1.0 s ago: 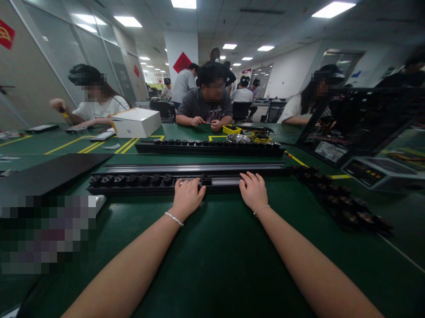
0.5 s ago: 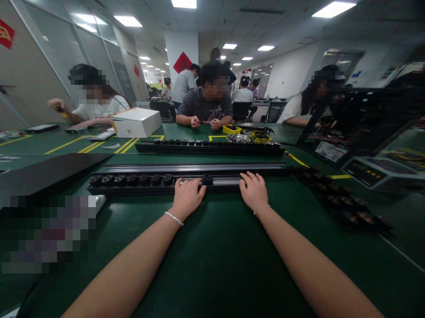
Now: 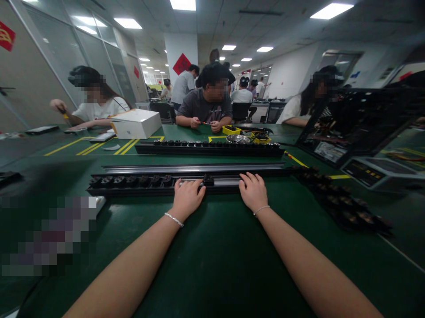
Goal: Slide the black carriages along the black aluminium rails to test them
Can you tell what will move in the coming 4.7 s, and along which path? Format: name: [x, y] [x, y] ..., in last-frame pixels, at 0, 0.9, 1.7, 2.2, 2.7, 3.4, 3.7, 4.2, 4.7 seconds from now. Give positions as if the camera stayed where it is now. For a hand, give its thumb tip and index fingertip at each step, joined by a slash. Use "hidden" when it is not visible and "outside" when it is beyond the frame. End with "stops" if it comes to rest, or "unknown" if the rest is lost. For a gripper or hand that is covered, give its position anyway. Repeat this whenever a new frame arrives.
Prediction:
black carriage: [209, 181] [212, 180] [216, 180] [217, 180] [218, 180] [220, 180] [220, 180] [221, 180] [224, 179]
right hand: [242, 181]/[241, 175] [225, 184]/[224, 177] [212, 180]/[216, 175] [215, 180]/[218, 174] [216, 180]/[220, 176] [218, 180]/[221, 176] [218, 180]/[221, 176] [219, 180]/[222, 176] [222, 180]/[224, 176]

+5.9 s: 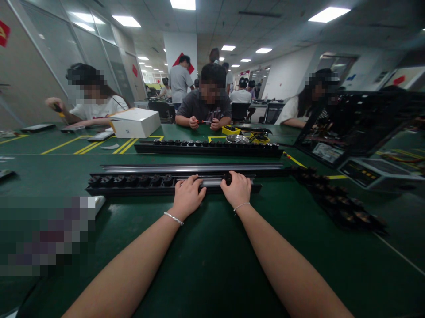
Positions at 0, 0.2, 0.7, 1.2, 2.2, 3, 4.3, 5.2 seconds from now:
black carriage: [227, 178] [228, 178] [230, 178] [231, 178] [236, 177] [238, 177] [244, 177] [246, 176]
right hand: [225, 180]/[229, 173] [226, 180]/[229, 173] [227, 180]/[230, 174] [229, 181]/[231, 174] [234, 180]/[235, 174] [236, 181]/[237, 174] [242, 180]/[244, 172] [244, 180]/[246, 172]

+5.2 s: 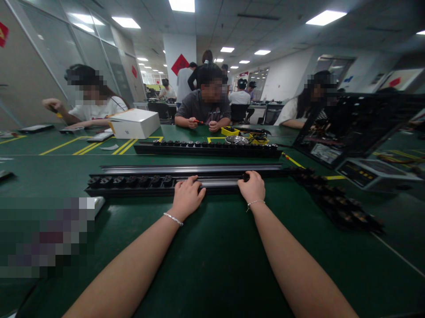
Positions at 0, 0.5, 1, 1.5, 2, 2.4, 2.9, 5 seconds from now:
black carriage: [246, 177] [247, 177] [250, 177] [252, 177] [253, 177] [254, 177] [256, 177] hidden
left hand: [204, 188]/[202, 186] [205, 188]/[202, 187] [204, 188]/[202, 187] [204, 188]/[202, 188] [204, 188]/[202, 188] [204, 188]/[201, 188] [204, 188]/[201, 188] [186, 178]/[184, 173]
right hand: [243, 181]/[246, 173] [245, 180]/[247, 172] [247, 180]/[250, 172] [249, 180]/[252, 172] [249, 180]/[252, 172] [250, 180]/[254, 173] [252, 179]/[256, 173] [344, 214]/[359, 208]

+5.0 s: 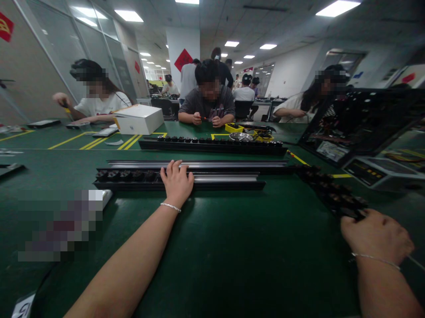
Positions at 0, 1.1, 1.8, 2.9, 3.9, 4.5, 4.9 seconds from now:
black carriage: hidden hidden hidden [187, 175] [197, 175] [201, 175] [202, 177]
left hand: [191, 173]/[189, 168] [189, 174]/[190, 171] [189, 175]/[189, 169] [195, 177]/[183, 170] [200, 179]/[193, 172] [203, 181]/[197, 173] [205, 183]/[197, 173]
right hand: [351, 211]/[367, 207] [241, 183]/[242, 183] stops

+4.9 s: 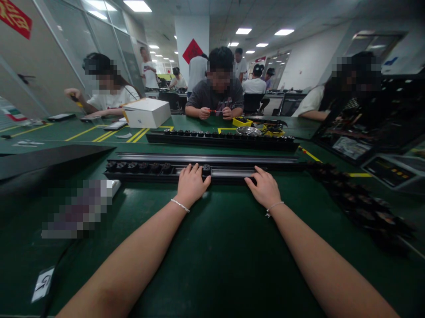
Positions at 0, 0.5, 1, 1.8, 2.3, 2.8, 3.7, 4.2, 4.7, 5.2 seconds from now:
black carriage: [207, 170] [210, 170] [213, 170] [217, 171] [223, 170] [227, 170] [230, 170] [230, 169] stops
left hand: [209, 176]/[202, 167] [211, 178]/[205, 168] [213, 180]/[209, 167] stops
right hand: [247, 179]/[249, 178] [247, 179]/[249, 178] [233, 184]/[227, 175] [231, 184]/[221, 175] [236, 183]/[226, 175] [232, 178]/[230, 170] [227, 170]/[228, 166] stops

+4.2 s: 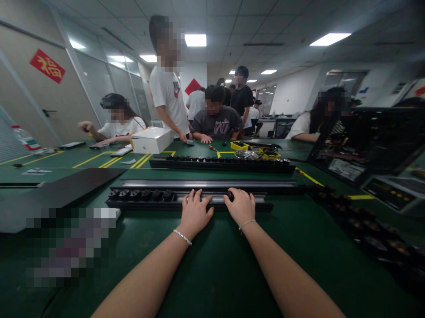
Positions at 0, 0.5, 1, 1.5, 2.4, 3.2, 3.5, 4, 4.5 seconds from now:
black carriage: [230, 195] [233, 195] [233, 195] [234, 194] [234, 195] [239, 195] [239, 195] [244, 194] [247, 195]
right hand: [227, 195]/[228, 192] [229, 195]/[230, 192] [229, 196]/[230, 193] [231, 196]/[231, 193] [232, 196]/[232, 193] [236, 196]/[236, 193] [237, 196]/[236, 193] [242, 196]/[241, 191] [245, 197]/[245, 192]

